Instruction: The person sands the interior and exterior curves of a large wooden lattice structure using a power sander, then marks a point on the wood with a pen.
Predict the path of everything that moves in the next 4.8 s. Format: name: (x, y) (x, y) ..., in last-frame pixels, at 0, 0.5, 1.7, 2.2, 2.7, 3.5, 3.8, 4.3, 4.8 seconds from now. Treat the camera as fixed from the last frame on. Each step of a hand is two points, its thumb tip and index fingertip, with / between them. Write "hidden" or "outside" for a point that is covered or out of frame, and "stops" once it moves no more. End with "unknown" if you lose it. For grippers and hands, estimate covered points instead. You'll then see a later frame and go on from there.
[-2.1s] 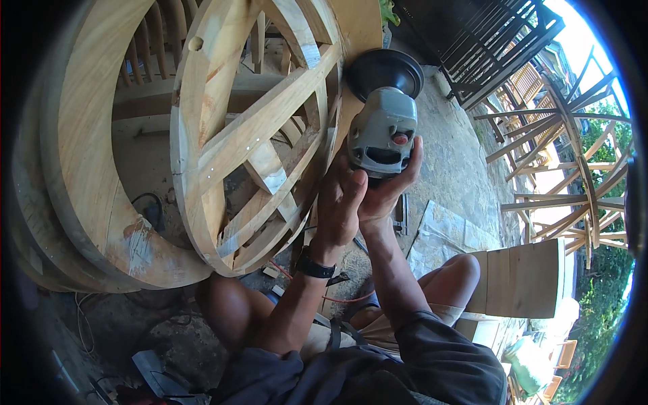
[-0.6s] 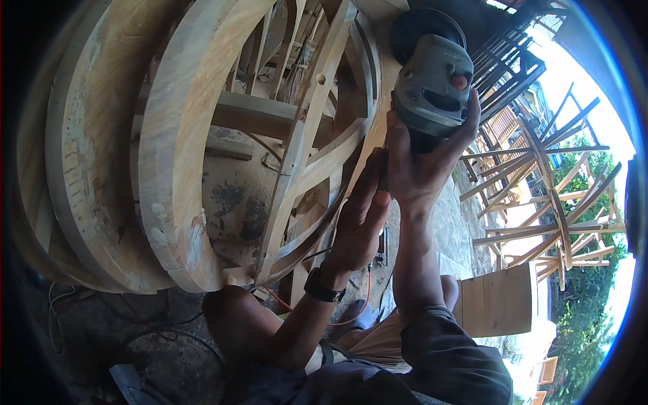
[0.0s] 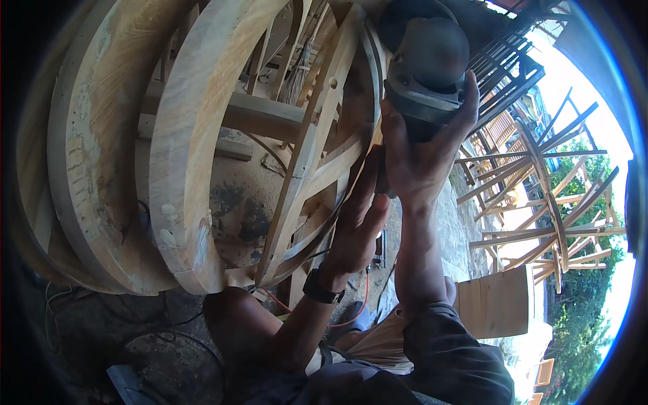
angle grinder with sanding disc: (425, 79) (428, 63) (426, 99) (423, 114) (436, 126) (433, 130) (422, 129) (427, 130) (431, 88)
right hand: (393, 107)/(473, 78) (390, 96)/(474, 67) (397, 131)/(472, 106) (389, 144)/(463, 121) (398, 150)/(470, 134) (391, 153)/(464, 137) (385, 157)/(458, 137) (390, 154)/(460, 137) (399, 121)/(472, 94)

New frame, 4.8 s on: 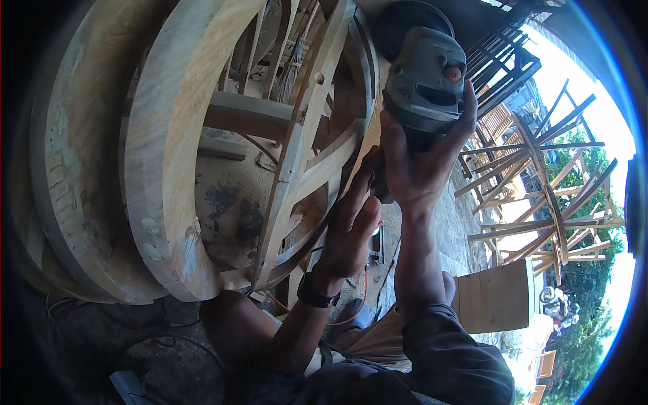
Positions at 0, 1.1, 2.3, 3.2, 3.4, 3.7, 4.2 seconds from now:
angle grinder with sanding disc: (423, 83) (425, 49) (403, 190) (385, 183) (386, 185) (384, 185) (387, 206)
left hand: (375, 202)/(371, 154) (373, 197)/(375, 152) (391, 218)/(390, 205) (373, 209)/(364, 187) (376, 210)/(365, 187) (374, 211)/(365, 189) (379, 228)/(369, 212)
right hand: (390, 118)/(467, 89) (391, 82)/(471, 46) (369, 215)/(430, 197) (349, 208)/(411, 190) (353, 209)/(412, 192) (347, 210)/(410, 192) (355, 226)/(408, 216)

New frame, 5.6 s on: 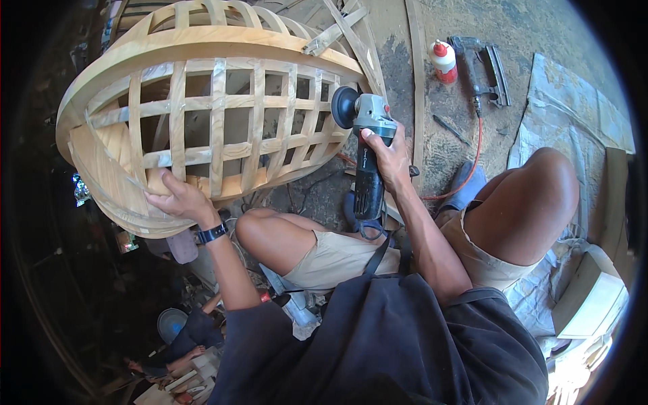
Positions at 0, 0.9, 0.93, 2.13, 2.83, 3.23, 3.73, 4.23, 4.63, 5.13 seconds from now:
angle grinder with sanding disc: (370, 140) (358, 122) (358, 122) (361, 120) (361, 119) (356, 117) (358, 117) (356, 118) (362, 117) (354, 116)
left hand: (159, 171)/(144, 182) (150, 192)/(145, 192) (151, 192)/(144, 193) (145, 206)/(142, 200) (144, 209)/(138, 206) (143, 209)/(137, 204) (143, 205)/(138, 198) (143, 204)/(137, 197) (141, 210)/(136, 204) (139, 213)/(134, 209)
right hand: (364, 130)/(380, 120) (351, 120)/(366, 109) (352, 119)/(367, 110) (356, 113)/(368, 110) (355, 113)/(369, 109) (347, 121)/(367, 104) (349, 119)/(368, 107) (350, 123)/(364, 107) (356, 114)/(369, 107) (344, 122)/(362, 104)

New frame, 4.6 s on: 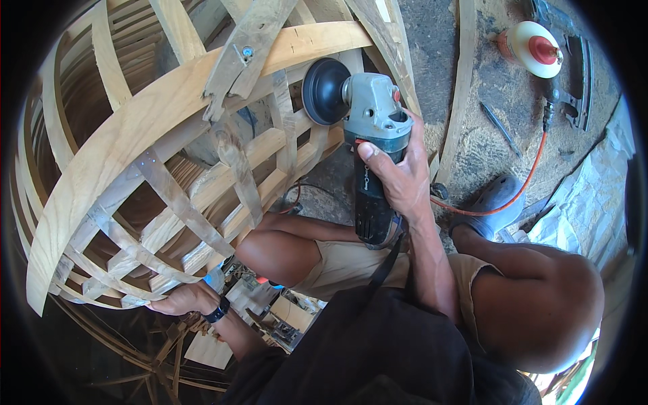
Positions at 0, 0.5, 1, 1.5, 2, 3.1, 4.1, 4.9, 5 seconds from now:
angle grinder with sanding disc: (375, 139) (360, 151) (368, 141) (367, 144) (369, 141) (387, 265) (393, 308) outside outside
left hand: (146, 299)/(138, 284) (147, 300)/(139, 286) (146, 299)/(135, 285) (146, 298)/(135, 284) (145, 299)/(137, 283) (146, 275)/(142, 265) (146, 260)/(137, 252) stops
right hand: (363, 147)/(387, 106) (342, 178)/(375, 111) (355, 160)/(383, 108) (357, 163)/(386, 111) (357, 161)/(390, 108) (465, 211)/(434, 159) (477, 249)/(422, 223) unknown

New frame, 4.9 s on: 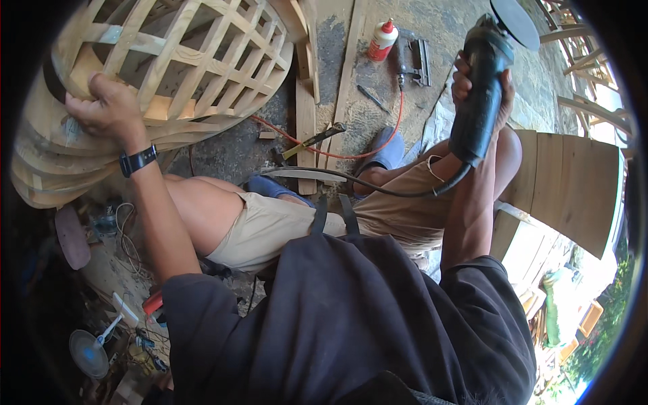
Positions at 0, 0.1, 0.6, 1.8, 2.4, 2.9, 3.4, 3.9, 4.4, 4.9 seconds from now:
angle grinder with sanding disc: (483, 86) (449, 103) (351, 96) (324, 95) (261, 170) (229, 164) (242, 159) stops
right hand: (509, 76)/(461, 55) (478, 88)/(433, 75) (364, 81)/(344, 93) (345, 88)/(322, 97) (273, 155)/(278, 173) (234, 163)/(242, 169) (261, 162)/(254, 154) (313, 119)/(316, 113) (342, 115)/(342, 115) (293, 77)/(282, 53)

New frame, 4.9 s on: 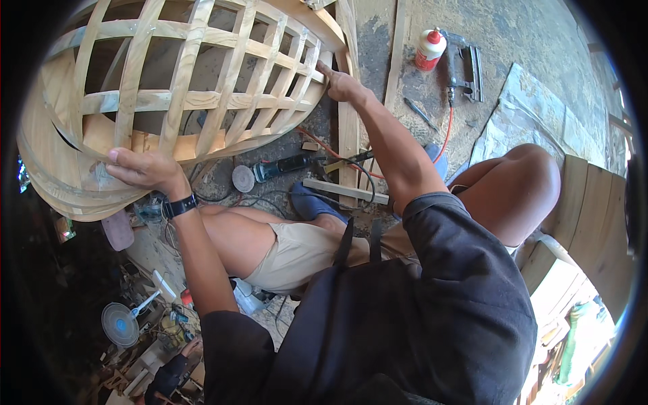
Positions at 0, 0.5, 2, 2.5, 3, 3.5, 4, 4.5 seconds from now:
short wooden strip: (345, 191) (345, 191) (343, 187) (319, 134) (280, 100) (268, 78) (272, 59) (265, 57)
left hand: (112, 153)/(123, 149) (110, 160)/(121, 154) (119, 136)/(129, 139) (142, 149)/(128, 154) (251, 91)/(231, 78) (207, 64)/(195, 64) (216, 45)/(204, 43) (186, 57)/(187, 40)
right hand: (330, 88)/(317, 61) (324, 84)/(314, 64) (337, 191)/(338, 184) (319, 146)/(308, 132) (354, 105)/(345, 91) (348, 110)/(352, 89) (353, 98)/(354, 85) (370, 89)/(373, 67)

